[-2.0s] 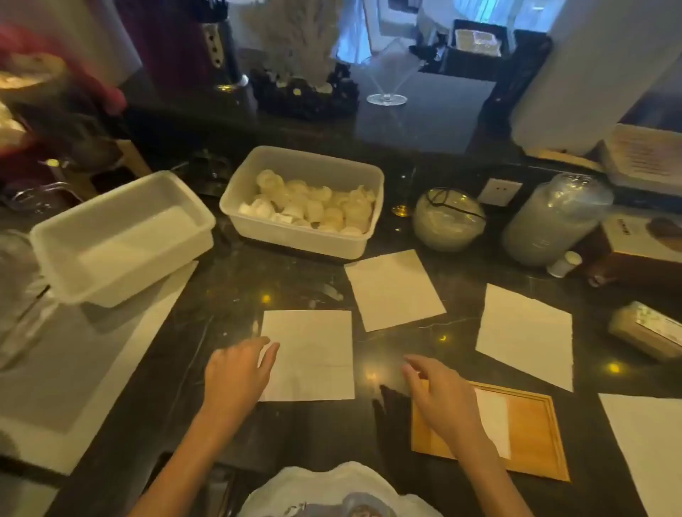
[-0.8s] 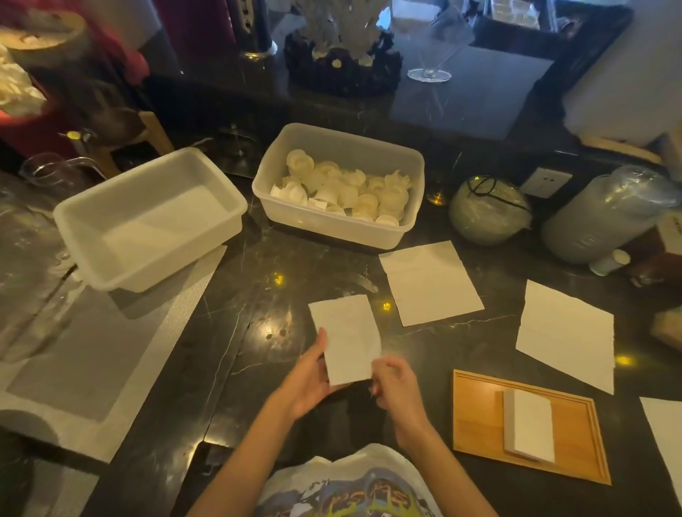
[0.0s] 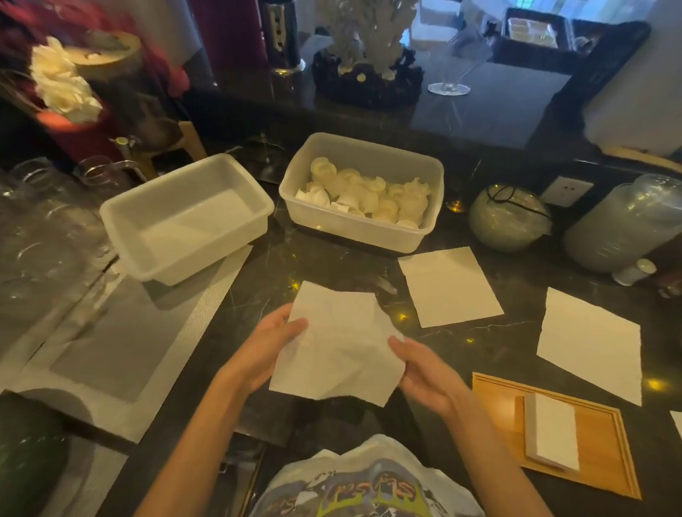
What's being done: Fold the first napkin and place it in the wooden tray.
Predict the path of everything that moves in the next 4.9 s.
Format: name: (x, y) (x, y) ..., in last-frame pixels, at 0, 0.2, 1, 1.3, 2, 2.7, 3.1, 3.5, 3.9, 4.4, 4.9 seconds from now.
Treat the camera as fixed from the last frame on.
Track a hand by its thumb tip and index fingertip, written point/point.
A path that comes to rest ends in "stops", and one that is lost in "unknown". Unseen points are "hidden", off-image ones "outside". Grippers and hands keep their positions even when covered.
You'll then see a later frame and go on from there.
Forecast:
white paper napkin: (339, 343) (354, 344) (398, 316) (402, 311) (399, 313) (368, 308) (372, 300) (371, 297) (379, 288) (388, 293) (400, 295)
left hand: (308, 320)/(316, 310) (316, 320)/(325, 310) (329, 299)/(355, 303) (329, 286)/(349, 300) (391, 303)/(392, 306) (351, 278)/(356, 276) (352, 270)/(360, 274) (343, 264)/(357, 267) (348, 255)/(361, 256) (356, 269)/(365, 251) (347, 256)/(377, 253)
right hand: (386, 341)/(376, 333) (403, 331)/(396, 327) (453, 300)/(446, 299) (461, 290)/(450, 293) (383, 272)/(366, 258) (395, 274)/(390, 273) (402, 266)/(396, 273) (403, 268)/(392, 277) (404, 270)/(395, 275) (411, 265)/(409, 255) (424, 248)/(421, 239)

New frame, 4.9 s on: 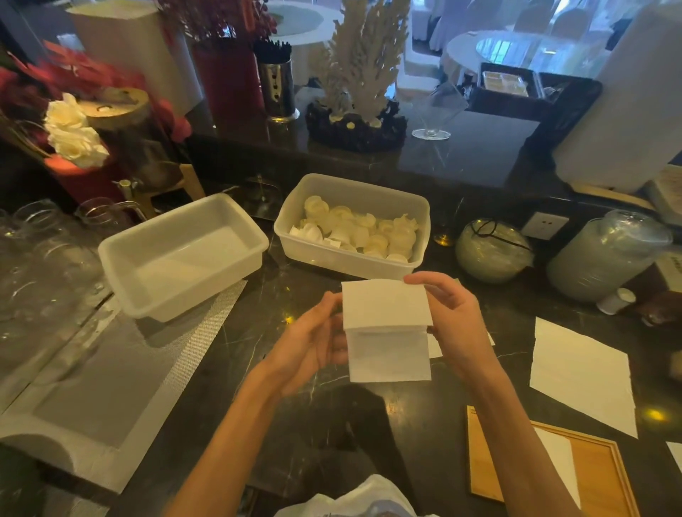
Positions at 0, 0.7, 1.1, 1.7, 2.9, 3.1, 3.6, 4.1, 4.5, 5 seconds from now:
white paper napkin: (388, 329) (384, 329) (388, 327) (383, 325) (458, 410) (520, 430) (576, 478) (570, 464) stops
left hand: (337, 293)/(366, 289) (357, 314)/(360, 295) (359, 316)/(363, 297) (348, 299)/(363, 297) (444, 385)/(452, 389) (498, 417)/(505, 418) (553, 471)/(544, 466) (546, 454)/(538, 449) (541, 448)/(523, 437) (555, 485)/(539, 439)
right hand: (409, 284)/(406, 276) (411, 297)/(399, 291) (399, 308)/(403, 293) (400, 316)/(395, 313) (471, 389)/(468, 374) (528, 410)/(530, 397) (583, 486)/(581, 472) (577, 469)/(576, 453) (578, 466)/(576, 451) (578, 451)/(560, 442)

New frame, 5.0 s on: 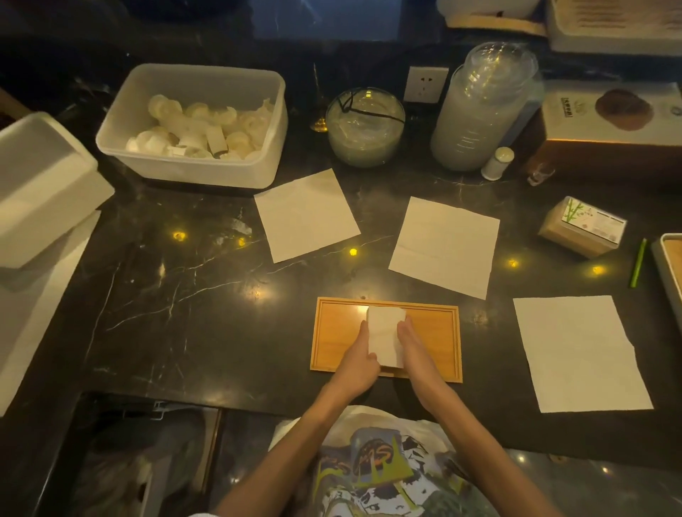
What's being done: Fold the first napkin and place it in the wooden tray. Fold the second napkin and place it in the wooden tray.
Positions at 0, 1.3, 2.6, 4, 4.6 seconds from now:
white paper napkin: (307, 215) (343, 236) (419, 264) (430, 292) (420, 285)
left hand: (378, 353)/(377, 316) (296, 241)/(316, 252) (362, 258)/(376, 243) (428, 254)/(428, 243) (405, 252)/(416, 256)
right hand: (401, 322)/(401, 315) (354, 263)/(351, 272) (472, 272)/(466, 253) (494, 217)/(463, 223) (450, 245)/(442, 256)

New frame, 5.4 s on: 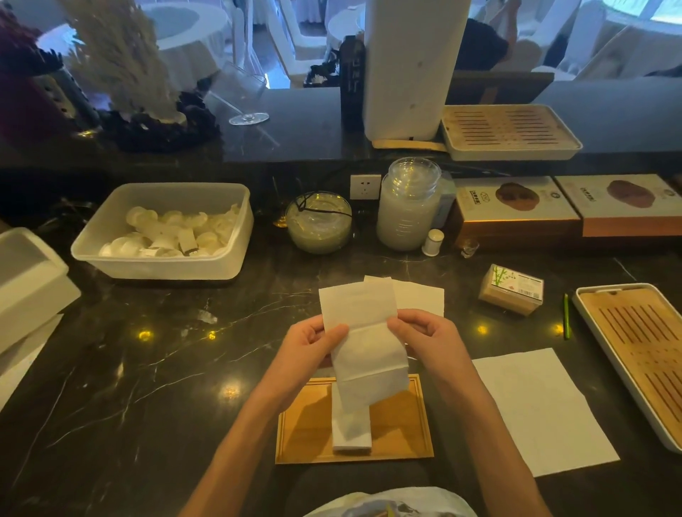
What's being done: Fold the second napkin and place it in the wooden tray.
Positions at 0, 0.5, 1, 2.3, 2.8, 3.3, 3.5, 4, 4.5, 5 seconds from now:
white paper napkin: (364, 342) (377, 345) (383, 348) (377, 337) (371, 334) (375, 348) (374, 362) (356, 392) (350, 414) (352, 414)
left hand: (345, 322)/(353, 313) (347, 318)/(356, 303) (340, 303)/(359, 301) (350, 317)/(354, 306) (348, 322)/(348, 297) (368, 358)/(363, 329) (365, 345)/(368, 346) (341, 380)/(346, 385) (333, 404)/(331, 407) (329, 397)/(326, 404)
right hand: (389, 318)/(386, 312) (398, 311)/(398, 299) (413, 301)/(404, 302) (407, 320)/(395, 320) (408, 322)/(388, 324) (399, 322)/(408, 295) (386, 326)/(388, 300) (370, 380)/(370, 368) (367, 407)/(369, 395) (373, 399)/(374, 387)

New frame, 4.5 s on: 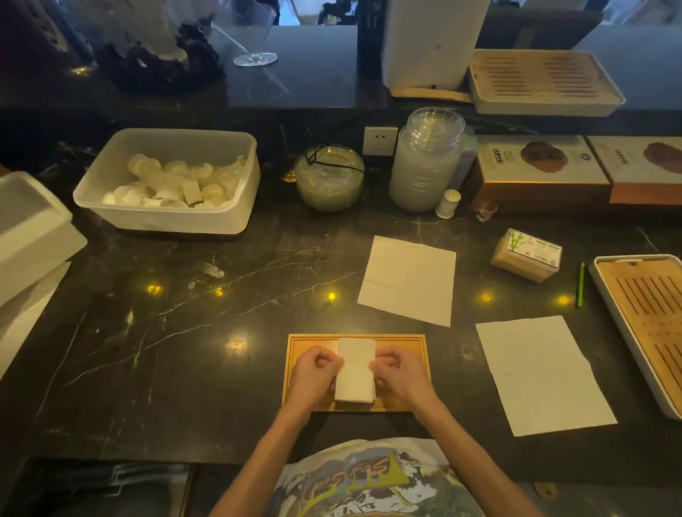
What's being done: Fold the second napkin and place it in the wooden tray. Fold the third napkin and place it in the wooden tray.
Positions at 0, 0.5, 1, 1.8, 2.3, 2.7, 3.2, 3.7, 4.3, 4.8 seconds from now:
white paper napkin: (409, 279) (409, 279) (409, 279) (409, 279) (409, 279) (411, 276) (408, 277) (393, 309) (380, 325) (392, 316)
left hand: (339, 358)/(337, 361) (335, 352)/(332, 358) (345, 360)/(354, 345) (350, 386)/(342, 343) (352, 390)/(345, 342) (364, 277)/(355, 286) (379, 261)/(380, 268) (380, 300)/(387, 289) (339, 302)/(351, 297) (332, 296)/(350, 302)
right hand: (373, 363)/(375, 352) (378, 356)/(380, 344) (376, 347)/(359, 346) (366, 383)/(368, 342) (367, 389)/(369, 345) (447, 291)/(445, 295) (441, 287)/(441, 289) (419, 335)/(411, 352) (419, 317)/(414, 310) (442, 301)/(437, 299)

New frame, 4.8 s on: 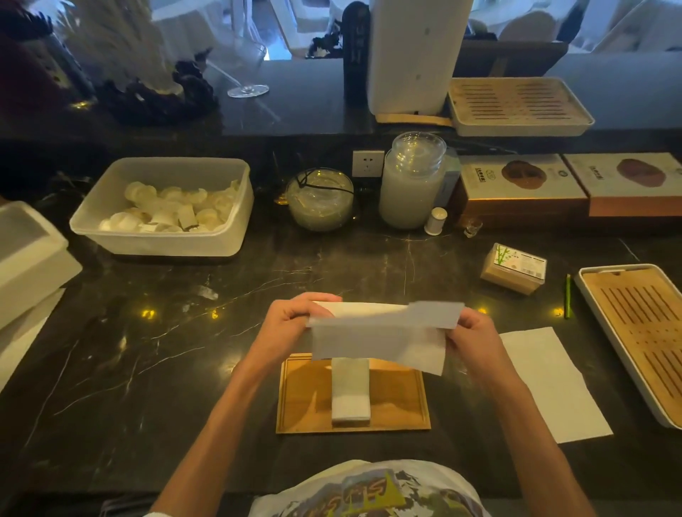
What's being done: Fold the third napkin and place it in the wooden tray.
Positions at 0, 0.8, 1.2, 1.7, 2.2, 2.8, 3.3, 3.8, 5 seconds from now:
white paper napkin: (382, 333) (389, 330) (375, 321) (380, 314) (383, 318) (395, 314) (402, 317) (385, 314) (383, 313)
left hand: (323, 314)/(340, 319) (378, 318)/(389, 308) (362, 295)/(367, 291) (361, 292)/(368, 291) (362, 293)/(370, 288) (356, 274)/(378, 271) (373, 298)/(379, 283) (362, 296)/(363, 282) (358, 298)/(358, 283)
right hand: (430, 316)/(425, 313) (382, 295)/(363, 270) (402, 292)/(399, 285) (406, 285)/(403, 282) (406, 294)/(404, 287) (420, 280)/(415, 281) (434, 278)/(423, 277) (406, 306)/(411, 284) (409, 304)/(410, 283)

